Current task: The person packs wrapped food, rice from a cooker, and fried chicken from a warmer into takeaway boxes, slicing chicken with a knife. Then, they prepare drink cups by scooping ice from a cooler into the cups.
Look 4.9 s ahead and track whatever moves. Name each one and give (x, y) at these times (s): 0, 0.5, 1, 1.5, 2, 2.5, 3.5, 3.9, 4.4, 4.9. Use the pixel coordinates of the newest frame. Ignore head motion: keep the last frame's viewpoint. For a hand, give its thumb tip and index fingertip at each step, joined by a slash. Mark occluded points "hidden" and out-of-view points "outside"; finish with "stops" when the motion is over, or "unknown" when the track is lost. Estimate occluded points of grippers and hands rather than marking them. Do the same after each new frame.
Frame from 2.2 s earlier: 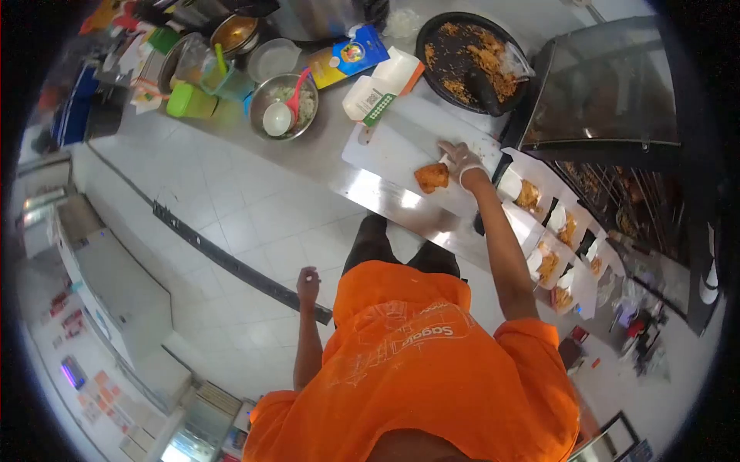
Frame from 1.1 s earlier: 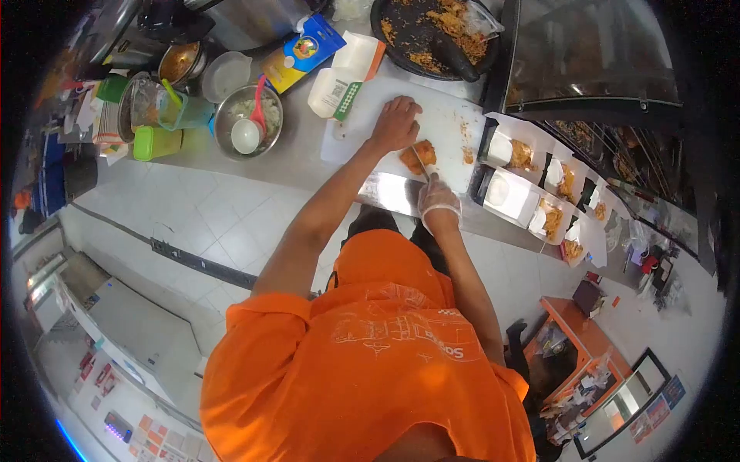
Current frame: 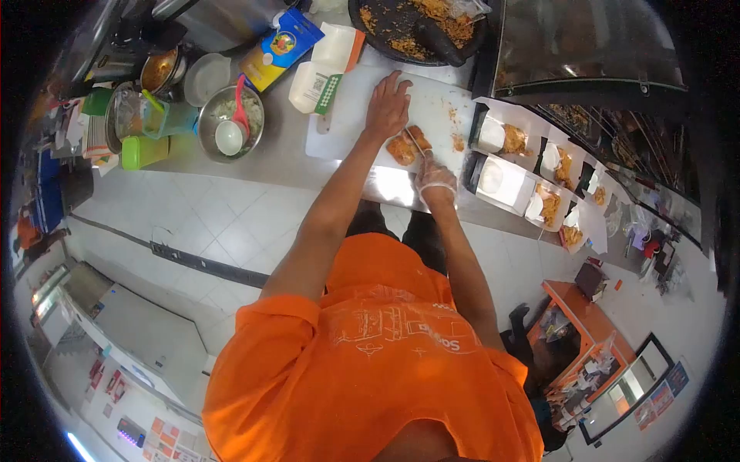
white-handled kitchen knife: (415, 144) (431, 134) (420, 141) (423, 133) (432, 111) (432, 111) (432, 111) (432, 111) (432, 111) hidden
fried chicken fillet: (408, 146) (408, 146) (408, 146) (408, 146) (402, 143) (502, 180) (516, 196) (516, 196) (516, 196) hidden
left hand: (409, 96)/(410, 82) (416, 86)/(413, 74) (412, 88)/(410, 83) (407, 89)/(402, 77) (323, 193)/(318, 181) (348, 211)/(346, 201) (536, 192)/(524, 166) (493, 146)/(442, 124) (339, 193)/(292, 175) (176, 276)/(175, 279)
right hand: (413, 170)/(424, 166) (441, 156)/(444, 155) (435, 171)/(437, 164) (434, 154)/(441, 149) (393, 148)/(396, 134) (495, 181)/(495, 169) (485, 138)/(494, 110) (486, 212)/(476, 177) (494, 3)/outside (180, 270)/(179, 266)

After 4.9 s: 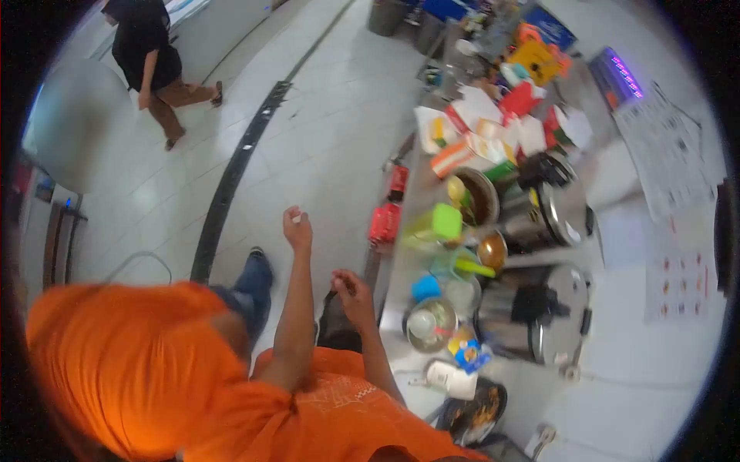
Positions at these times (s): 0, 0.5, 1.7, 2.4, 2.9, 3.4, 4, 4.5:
stack of plastic cups with brown base: hidden hidden (469, 17) outside (475, 5) (473, 0) (469, 13) (468, 15)
clear plastic cup: hidden hidden hidden outside (468, 1) outside outside outside
left hand: (302, 214)/(297, 208) (262, 249)/(259, 251) outside/(441, 4) outside/(485, 1) outside/(472, 2) outside outside outside
right hand: (342, 280)/(341, 272) (408, 89)/(402, 90) (468, 19)/(472, 20) outside/(487, 0) (471, 6)/(480, 13) (470, 3)/(479, 10) (474, 17)/(481, 19) (473, 18)/(480, 20)

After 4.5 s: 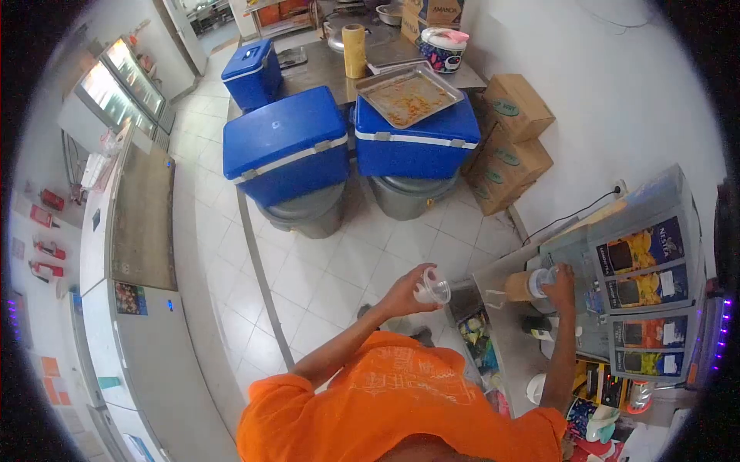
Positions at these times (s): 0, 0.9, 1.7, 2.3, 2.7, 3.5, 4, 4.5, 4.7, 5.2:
stack of plastic cups with brown base: (528, 285) (544, 288) (492, 297) hidden hidden hidden hidden hidden hidden hidden
clear plastic cup: (432, 288) (519, 315) (323, 278) (196, 261) (181, 199) (173, 128) (198, 110) (216, 82) (227, 69) (231, 60)
clear plastic cup: hidden hidden hidden (250, 123) (292, 95) (318, 79) (318, 79) (318, 79) (318, 79) hidden
clear plastic cup: hidden hidden hidden (230, 115) (279, 87) (302, 78) (300, 81) (269, 50) (269, 50) hidden
small blue cooler's lid: (247, 59) (247, 59) (247, 59) (247, 59) (247, 59) (247, 59) (247, 59) (247, 59) (251, 57) (285, 39)
left hand: (438, 308)/(436, 267) (518, 335)/(524, 292) (339, 289)/(317, 260) (201, 259)/(192, 257) (180, 286)/(175, 295) (181, 126)/(178, 128) (201, 113)/(202, 109) (218, 84)/(221, 78) (226, 73)/(231, 66) (228, 65)/(235, 56)
right hand: (539, 284)/(550, 267) (551, 286)/(559, 263) (335, 278)/(333, 272) (240, 115)/(244, 110) (278, 85)/(282, 79) (296, 79)/(301, 76) (297, 78)/(308, 77) (239, 50)/(254, 44) (221, 61)/(236, 52) (267, 24)/(271, 18)

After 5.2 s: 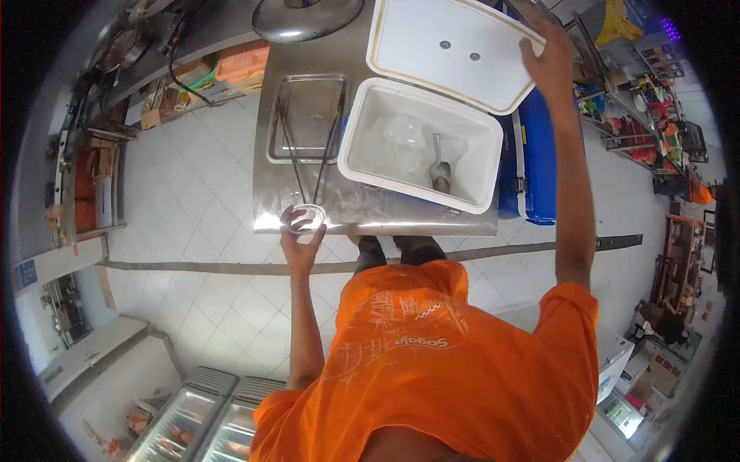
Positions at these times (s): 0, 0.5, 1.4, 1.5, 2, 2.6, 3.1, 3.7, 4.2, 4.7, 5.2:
clear plastic cup: (305, 219) (302, 240) (347, 227) (349, 226) (348, 223) (325, 208) (271, 249) (256, 269) (264, 247) (278, 213) (363, 122)
left hand: (323, 228)/(293, 208) (321, 240)/(291, 226) (369, 227)/(336, 214) (370, 225)/(336, 211) (371, 215)/(327, 201) (349, 211)/(313, 182) (287, 252)/(255, 233) (272, 268)/(241, 259) (282, 248)/(248, 233) (307, 211)/(258, 194) (393, 132)/(341, 96)
right hand: (525, 43)/(532, 28) (451, 174)/(450, 167) (455, 156)/(453, 155) (458, 161)/(458, 160) (457, 165)/(452, 158) (459, 361)/(433, 377) (311, 429)/(318, 429) (310, 423)/(318, 422) (359, 363)/(353, 362) (473, 205)/(457, 201) (454, 166)/(455, 166)

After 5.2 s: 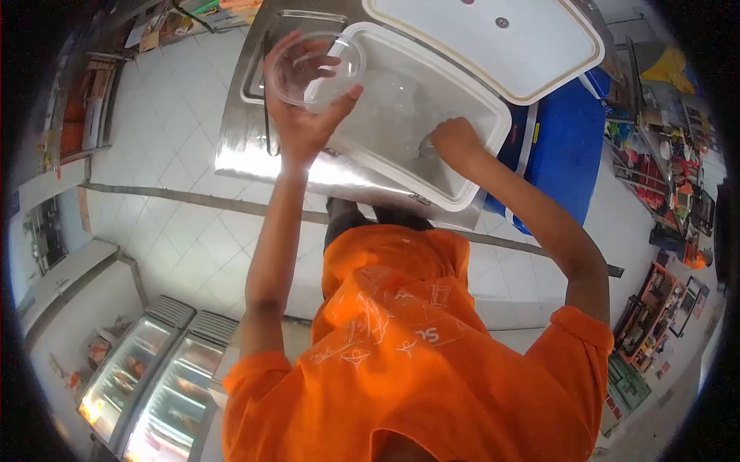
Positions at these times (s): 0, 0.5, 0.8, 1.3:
clear plastic cup: (318, 70) (327, 72) (332, 71) (347, 95)
metal ice scoop: (428, 147) (426, 154) (423, 162) (449, 157)
left hand: (357, 89)/(295, 35) (365, 81)/(306, 43) (369, 84)/(312, 45) (375, 118)/(340, 54)
right hand: (443, 144)/(444, 145) (444, 151)/(444, 147) (449, 152)/(449, 149) (471, 145)/(469, 144)

